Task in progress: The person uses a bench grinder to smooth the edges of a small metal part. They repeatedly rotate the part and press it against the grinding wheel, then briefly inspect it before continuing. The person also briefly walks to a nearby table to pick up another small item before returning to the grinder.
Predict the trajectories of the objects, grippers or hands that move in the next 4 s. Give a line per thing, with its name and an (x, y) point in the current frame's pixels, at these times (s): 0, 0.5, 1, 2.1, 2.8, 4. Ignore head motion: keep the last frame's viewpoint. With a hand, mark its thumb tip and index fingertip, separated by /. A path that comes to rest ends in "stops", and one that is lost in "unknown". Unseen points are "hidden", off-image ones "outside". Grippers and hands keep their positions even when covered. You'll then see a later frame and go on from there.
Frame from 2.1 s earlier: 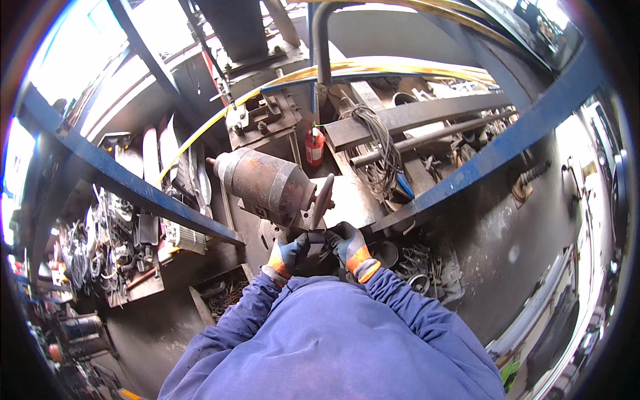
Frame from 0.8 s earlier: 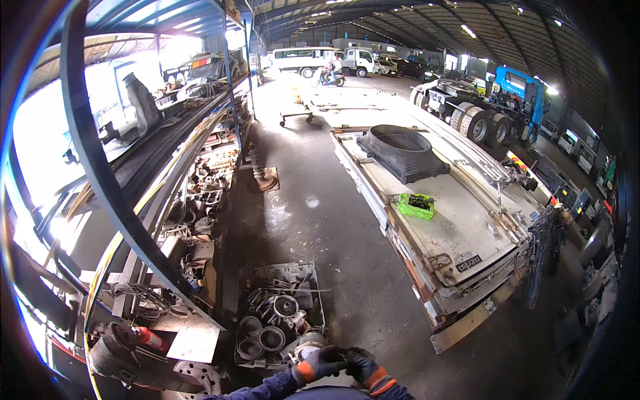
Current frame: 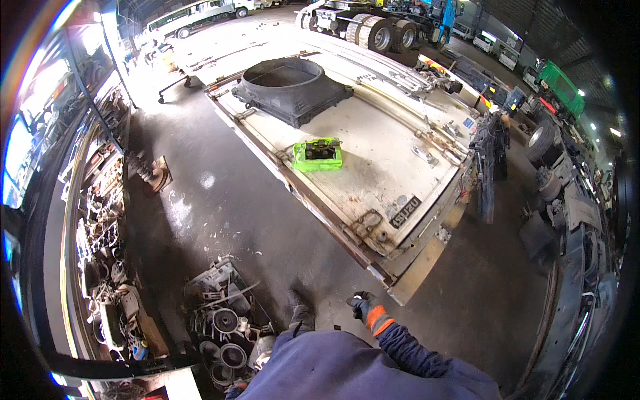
small shiny steel pin: (352, 301) hidden hidden (311, 138) (294, 142) (285, 152)
small steel ring bushing: hidden hidden hidden (328, 149) (303, 146) (289, 151)
left hand: (252, 377)/(254, 380) (249, 227)/(255, 226) (307, 194)/(311, 194) (307, 135)/(313, 138) (292, 134)/(295, 136) (288, 161)/(290, 148)
right hand: (349, 298)/(355, 296) (307, 215)/(311, 207) (385, 209)/(387, 210) (324, 140)/(328, 142) (302, 143)/(301, 143) (292, 156)/(286, 146)

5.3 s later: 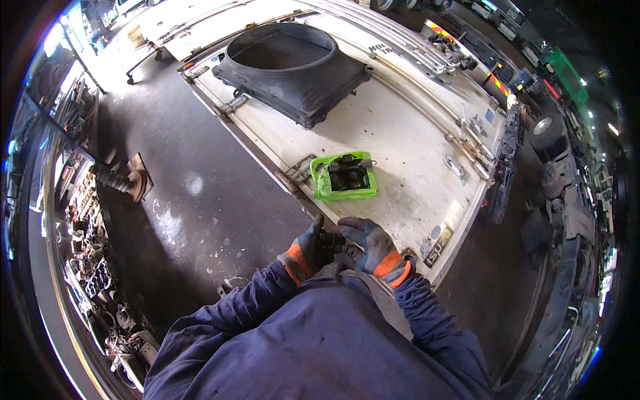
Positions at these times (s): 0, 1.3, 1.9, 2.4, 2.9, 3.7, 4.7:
small shiny steel pin: (331, 239) hidden hidden hidden hidden hidden outside
left hand: (319, 215)/(342, 236) (327, 368)/(330, 366) (398, 377)/(400, 372) outside outside outside outside
right hand: (344, 248)/(339, 230) (313, 196)/(310, 192) (281, 327)/(275, 323) (296, 357)/(295, 353) outside outside outside

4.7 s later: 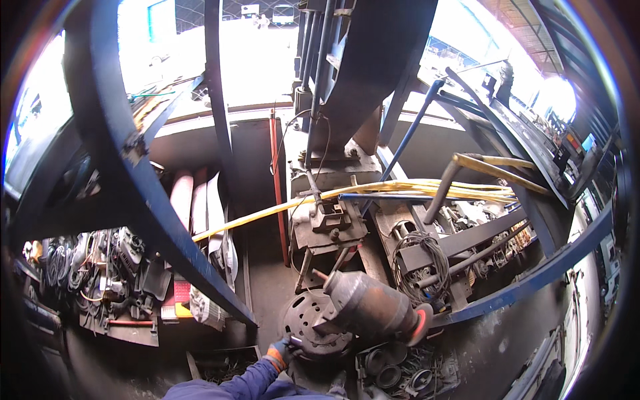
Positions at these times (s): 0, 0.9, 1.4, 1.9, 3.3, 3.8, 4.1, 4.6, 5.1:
small shiny steel pin: (296, 341) (370, 396) (375, 394) (394, 360) (392, 347) (399, 348) stops
left hand: (294, 338)/(298, 338) (370, 392)/(371, 386) (367, 389)/(375, 395) (393, 363)/(396, 363) (393, 352)/(395, 351) (408, 354)/(406, 353) stops
right hand: (363, 391)/(367, 387) outside/(372, 390) (385, 399)/outside (399, 364)/(389, 371) (397, 349)/(387, 356) (401, 348)/(390, 358) (395, 351)/(390, 350) (400, 347)/(392, 348) (403, 349)/(397, 350)

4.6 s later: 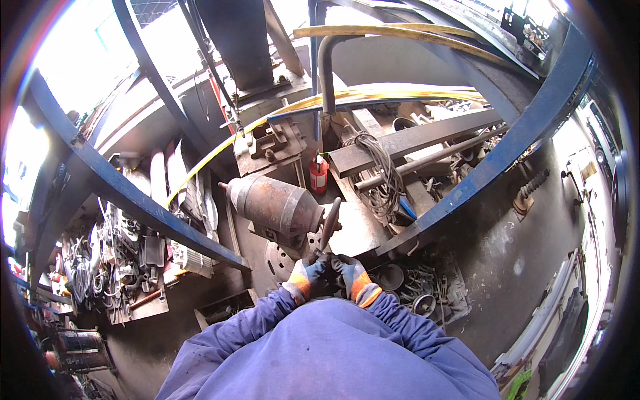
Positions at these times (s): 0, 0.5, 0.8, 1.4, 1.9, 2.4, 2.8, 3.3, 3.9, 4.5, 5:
right hand: (331, 256)/(327, 259) (334, 258)/(330, 261) (333, 262)/(329, 258) (334, 261)/(332, 269) (324, 266)/(323, 259) (326, 265)/(325, 257) (332, 260)/(328, 267) (326, 266)/(323, 257) (332, 265)/(329, 257) (323, 269)/(320, 261) (326, 270)/(322, 263)

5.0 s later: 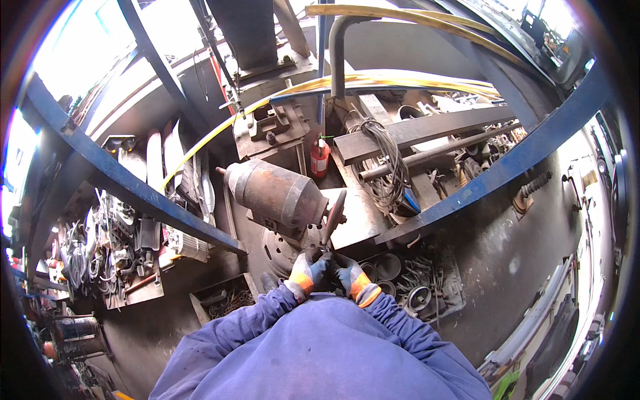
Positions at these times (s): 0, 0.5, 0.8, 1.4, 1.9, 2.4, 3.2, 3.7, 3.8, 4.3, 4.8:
left hand: (329, 257)/(331, 256) (328, 267)/(329, 263) (329, 264)/(334, 265) (328, 257)/(332, 256) (322, 246)/(331, 257) (331, 257)/(337, 258) (324, 255)/(330, 251) (324, 250)/(336, 255) (332, 258)/(342, 259) (331, 253)/(335, 247) (326, 250)/(330, 249)
right hand: (327, 262)/(323, 254) (346, 267)/(343, 259) (336, 258)/(336, 254) (330, 253)/(326, 258) (329, 254)/(328, 250) (331, 252)/(328, 258) (328, 251)/(324, 256) (330, 255)/(328, 249) (332, 255)/(331, 250) (329, 257)/(329, 249) (327, 253)/(326, 249)

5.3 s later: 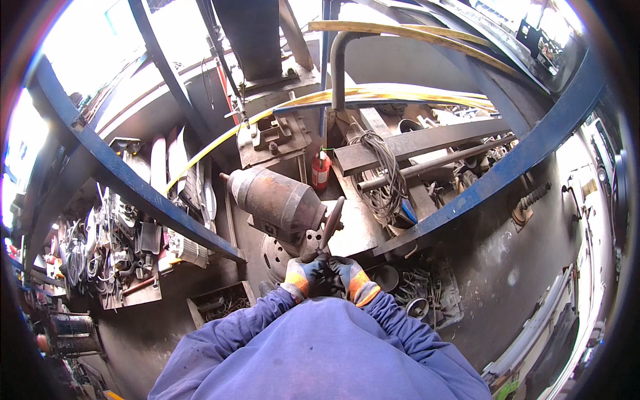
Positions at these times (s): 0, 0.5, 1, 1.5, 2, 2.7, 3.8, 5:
small shiny steel pin: (326, 256) (325, 256) (328, 255) (330, 254) (328, 256) (331, 260) (331, 266) (302, 270)
left hand: (323, 257)/(327, 254) (314, 255)/(323, 259) (324, 258)/(330, 262) (328, 260)/(332, 259) (326, 261)/(329, 263) (331, 264)/(334, 264) (331, 267)/(331, 263) (300, 274)/(308, 261)
right hand: (329, 259)/(323, 262) (326, 261)/(328, 256) (332, 262)/(336, 258) (333, 258)/(336, 257) (330, 259)/(333, 256) (335, 269)/(342, 261) (330, 274)/(334, 265) (361, 254)/(340, 267)

